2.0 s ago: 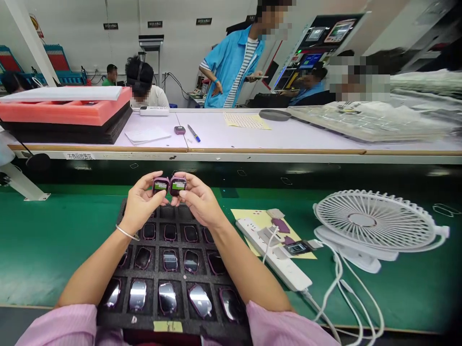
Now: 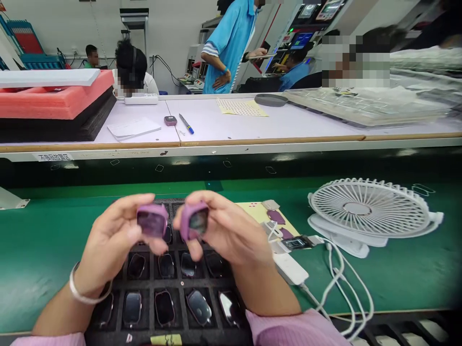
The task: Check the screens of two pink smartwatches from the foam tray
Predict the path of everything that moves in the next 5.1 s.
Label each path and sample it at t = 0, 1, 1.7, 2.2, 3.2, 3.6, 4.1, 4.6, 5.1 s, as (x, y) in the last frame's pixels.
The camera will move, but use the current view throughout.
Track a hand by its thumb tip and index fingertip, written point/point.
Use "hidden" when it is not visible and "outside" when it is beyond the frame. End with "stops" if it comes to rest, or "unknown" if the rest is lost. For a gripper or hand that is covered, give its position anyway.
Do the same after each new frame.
pink smartwatch: (152, 221) (163, 205) (160, 213) stops
pink smartwatch: (195, 220) (181, 200) (179, 211) (179, 211) hidden hidden hidden hidden hidden
pink smartwatch: (118, 236) (118, 236) (118, 236) (128, 225) (146, 195) stops
pink smartwatch: (200, 213) (200, 213) (200, 213) (195, 199) (160, 197) (162, 195) stops
left hand: (143, 224)/(149, 199) (165, 213)/(165, 200) (122, 225)/(111, 232) (133, 229)/(124, 227) (155, 199)/(153, 184) stops
right hand: (212, 210)/(185, 207) (181, 212)/(175, 189) (197, 205)/(200, 207) (190, 201)/(191, 200) (166, 199)/(158, 185) (171, 194)/(160, 181) stops

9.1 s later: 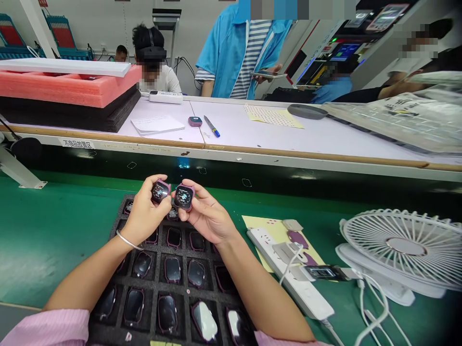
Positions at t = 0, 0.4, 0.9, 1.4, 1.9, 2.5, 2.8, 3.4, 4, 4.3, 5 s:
pink smartwatch: (160, 191) (160, 192) (162, 193) (161, 192) (162, 192) (162, 191) (165, 187) (169, 188) (172, 191) stops
pink smartwatch: (183, 196) (183, 197) (184, 198) (184, 197) (183, 197) (185, 197) (182, 193) (190, 189) (191, 193) stops
left hand: (168, 197)/(167, 179) (171, 195)/(167, 178) (170, 198)/(169, 180) (170, 198)/(169, 179) (172, 197)/(169, 178) (168, 197)/(169, 179) (171, 188)/(167, 175) (168, 182)/(171, 174) (174, 195)/(173, 175) (174, 199)/(174, 180) (179, 198)/(174, 181)
right hand: (190, 200)/(182, 183) (189, 200)/(181, 184) (190, 199)/(182, 185) (190, 198)/(184, 184) (191, 198)/(183, 184) (191, 198)/(184, 185) (186, 191)/(180, 181) (192, 187)/(186, 178) (190, 197)/(188, 182) (189, 198)/(187, 184) (191, 203)/(188, 182)

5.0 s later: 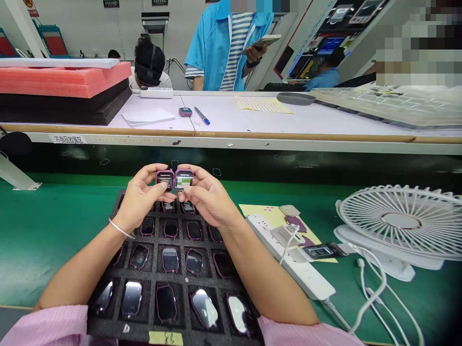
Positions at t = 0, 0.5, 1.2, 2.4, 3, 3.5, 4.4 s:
pink smartwatch: (184, 180) (186, 183) (186, 182) (185, 180) (193, 220) (208, 204) (183, 178)
right hand: (182, 188)/(179, 169) (185, 173)/(179, 171) (181, 185)/(179, 171) (182, 181)/(178, 170) (188, 248)/(181, 196) (209, 230)/(187, 186) (188, 171)/(180, 167)

